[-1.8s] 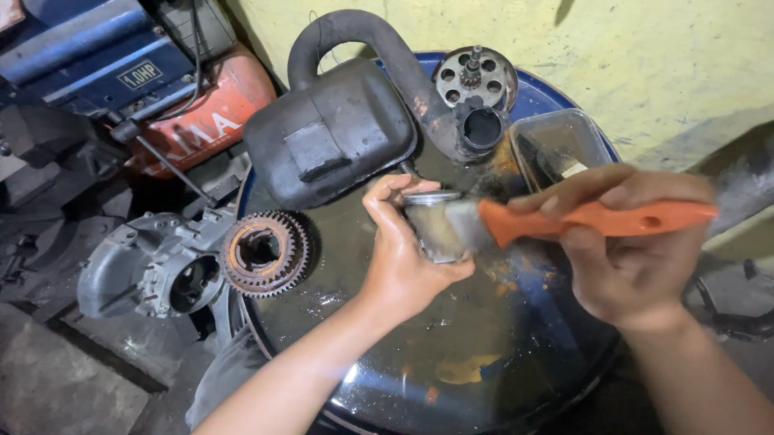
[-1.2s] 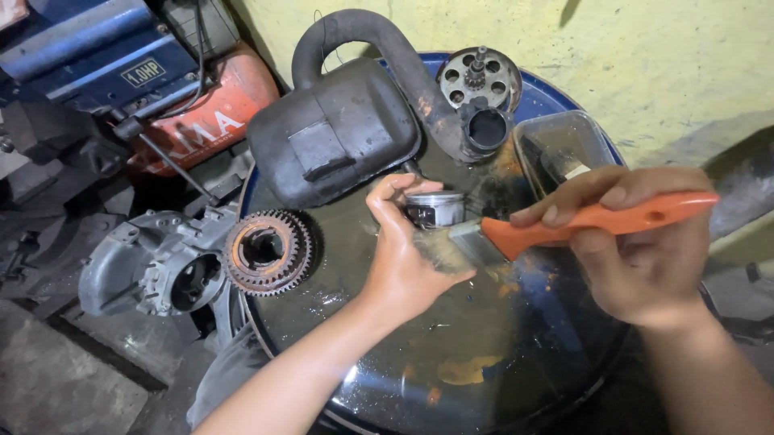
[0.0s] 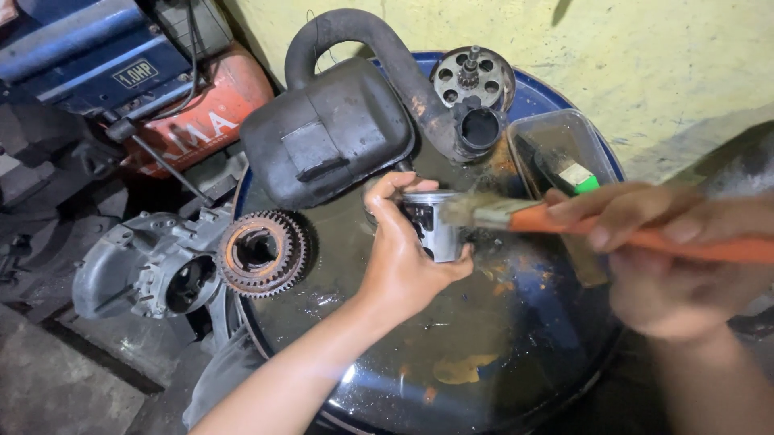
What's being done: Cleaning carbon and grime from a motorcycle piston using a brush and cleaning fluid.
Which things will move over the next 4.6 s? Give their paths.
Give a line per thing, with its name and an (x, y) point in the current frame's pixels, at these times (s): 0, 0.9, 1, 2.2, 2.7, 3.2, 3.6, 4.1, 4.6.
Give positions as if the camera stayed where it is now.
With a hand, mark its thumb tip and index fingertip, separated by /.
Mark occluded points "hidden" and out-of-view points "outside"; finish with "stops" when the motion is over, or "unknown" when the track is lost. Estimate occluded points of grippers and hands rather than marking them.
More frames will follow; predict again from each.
orange-handled paintbrush: (605, 226) (607, 224) (594, 244) (636, 167) (634, 119) (676, 102) (646, 139) (549, 200) (559, 201)
left hand: (468, 249)/(412, 183) (466, 248)/(410, 181) (467, 252)/(409, 182) (466, 243)/(409, 179) (466, 246)/(408, 180) (466, 245)/(408, 180) (473, 247)/(432, 190) (470, 253)/(434, 190) (473, 246)/(427, 187)
right hand: (652, 255)/(664, 239) (649, 237)/(610, 245) (639, 265)/(621, 247) (709, 163)/(644, 160) (650, 107)/(676, 100) (701, 95)/(728, 90) (695, 136)/(743, 110) (573, 201)/(608, 171) (574, 211)/(624, 182)

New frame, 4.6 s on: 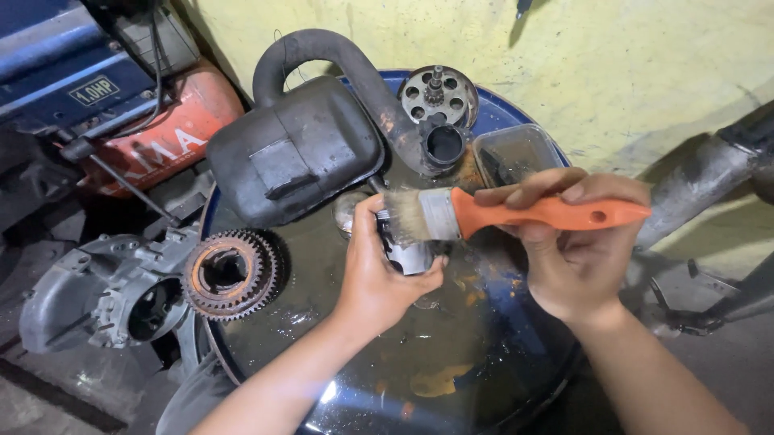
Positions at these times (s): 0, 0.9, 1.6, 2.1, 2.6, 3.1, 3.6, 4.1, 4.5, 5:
orange-handled paintbrush: (514, 214) (512, 225) (509, 218) (547, 195) (536, 204) (533, 213) (534, 216) (509, 270) (490, 292) (495, 289)
left hand: (441, 259)/(395, 202) (437, 269)/(399, 206) (436, 259)/(398, 204) (446, 274)/(406, 210) (440, 266)/(398, 205) (452, 279)/(399, 206) (445, 269)/(403, 210) (434, 271)/(402, 208) stops
right hand: (528, 223)/(570, 196) (526, 226)/(558, 199) (527, 222)/(566, 201) (577, 194)/(598, 165) (556, 193)/(582, 177) (557, 196)/(574, 179) (554, 207)/(580, 191) (521, 300)/(535, 296) (545, 338)/(503, 330) (571, 332)/(514, 328)

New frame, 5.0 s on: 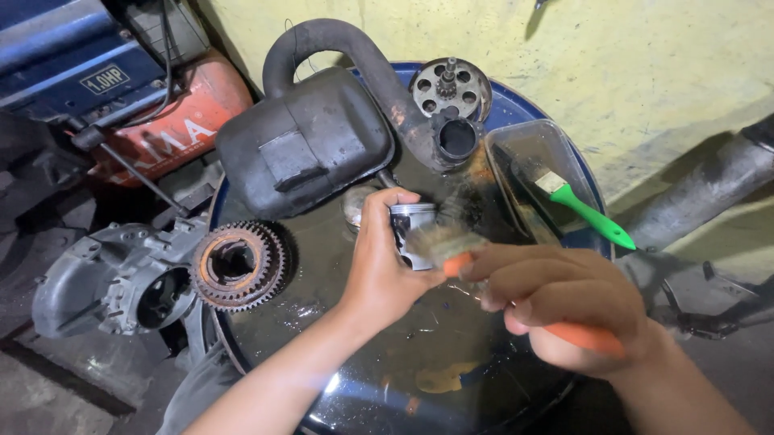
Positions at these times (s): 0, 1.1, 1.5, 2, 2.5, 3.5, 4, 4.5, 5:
silver motorcycle piston: (414, 236) (403, 216) (401, 216) (411, 236) (413, 231) (413, 225) (407, 226) (407, 236) (409, 237)
orange-handled paintbrush: (508, 288) (568, 205) (566, 197) (585, 195) (556, 231) (516, 274) (602, 196) (596, 199) (583, 216)
left hand: (443, 268)/(411, 202) (426, 249)/(391, 187) (434, 246)/(392, 181) (433, 243)/(403, 184) (377, 195)/(398, 181) (387, 199)/(396, 182) (363, 191)/(385, 178) (377, 199)/(394, 177) (375, 197)/(397, 179)
right hand: (588, 335)/(525, 328) (593, 194)/(626, 186) (596, 196)/(623, 177) (630, 183)/(656, 174) (575, 221)/(595, 217) (530, 296)/(534, 288) (637, 180)/(668, 176) (626, 183)/(659, 175) (613, 199)/(651, 192)

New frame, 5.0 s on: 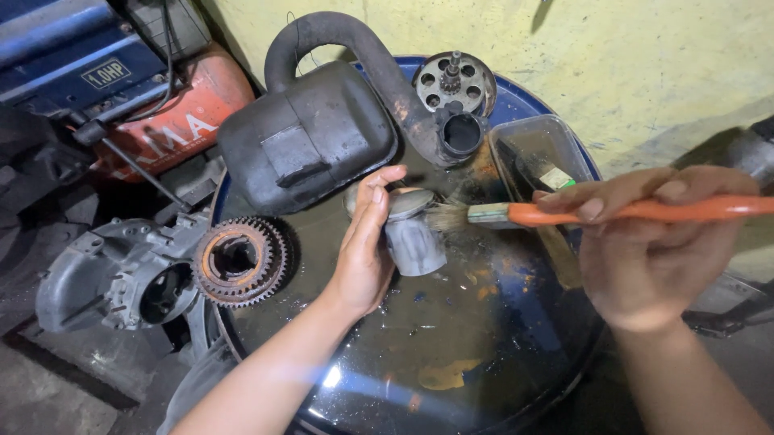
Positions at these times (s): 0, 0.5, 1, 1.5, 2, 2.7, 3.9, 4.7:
silver motorcycle piston: (414, 233) (422, 221) (409, 227) (411, 218) (406, 211) (411, 234) (406, 218) (402, 212)
orange-handled paintbrush: (593, 213) (597, 208) (584, 206) (580, 205) (606, 194) (594, 201) (570, 225) (575, 238)
left hand: (380, 193)/(401, 175) (411, 212)/(406, 180) (344, 213)/(416, 185) (413, 217)/(401, 190) (368, 192)/(392, 151) (360, 186)/(427, 171) (408, 205)/(397, 167) (428, 224)/(393, 159)
right hand: (623, 196)/(664, 189) (617, 199)/(654, 191) (609, 201)/(642, 184) (606, 201)/(644, 187) (657, 185)/(695, 173) (635, 192)/(670, 177) (583, 228)/(628, 216) (588, 238)/(636, 227)

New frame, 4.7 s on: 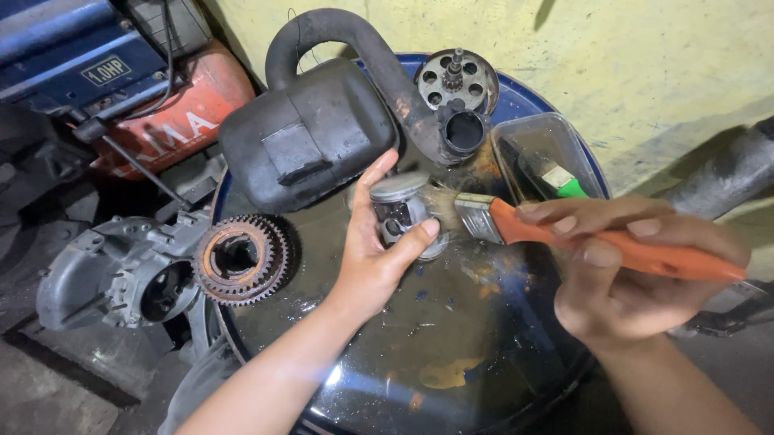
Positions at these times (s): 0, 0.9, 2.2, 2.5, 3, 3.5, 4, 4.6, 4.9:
silver motorcycle piston: (403, 210) (391, 205) (401, 212) (403, 211) (400, 212) (392, 205) (402, 214) (418, 211) (421, 211)
orange-handled paintbrush: (578, 237) (594, 211) (576, 221) (573, 228) (515, 288) (604, 252) (625, 151) (613, 140) (613, 140)
left hand: (430, 222)/(394, 157) (390, 193)/(394, 173) (353, 182)/(413, 163) (350, 183)/(415, 165) (371, 186)/(397, 168) (351, 178)/(400, 159) (380, 201)/(413, 179) (393, 194)/(429, 185) (395, 197)/(429, 174)
right hand: (591, 237)/(640, 226) (627, 201)/(677, 192) (604, 221)/(646, 202) (599, 231)/(640, 222) (538, 321)/(526, 327) (765, 291)/(682, 256) (641, 138)/(676, 130) (632, 116)/(654, 111) (630, 114)/(653, 109)

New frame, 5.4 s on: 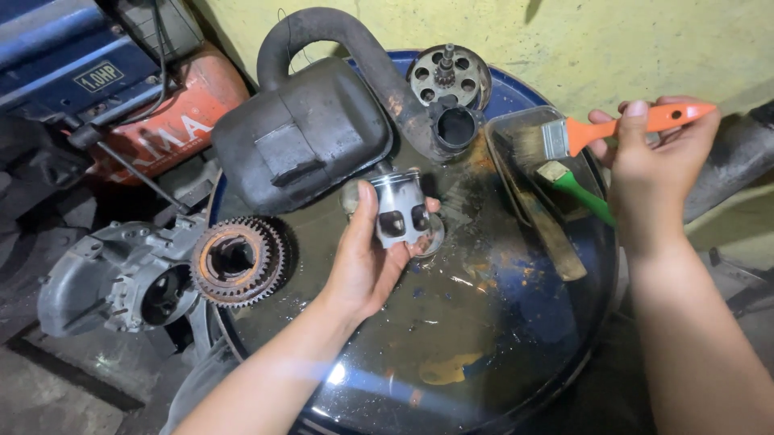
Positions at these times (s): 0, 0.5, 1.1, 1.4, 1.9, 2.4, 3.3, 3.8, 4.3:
orange-handled paintbrush: (611, 128) (617, 127) (575, 145) (556, 165) (544, 169) (540, 168) (531, 167) stops
thin black scrub brush: (531, 180) (531, 180) (531, 180) (531, 180) (531, 180) (527, 177) (578, 115) (528, 174) (489, 183)
left hand: (364, 185)/(422, 181) (342, 184)/(413, 171) (339, 182)/(408, 167) (338, 186)/(413, 173) (425, 237)/(403, 166) (366, 189)/(416, 165) (368, 180)/(420, 165) stops
right hand: (639, 106)/(663, 106) (651, 99)/(687, 103) (572, 144)/(600, 153) (559, 186)/(571, 185) (539, 183)/(557, 193) (522, 189)/(546, 195) (606, 129)/(608, 132) (611, 158)/(593, 160) (523, 180)/(533, 184)

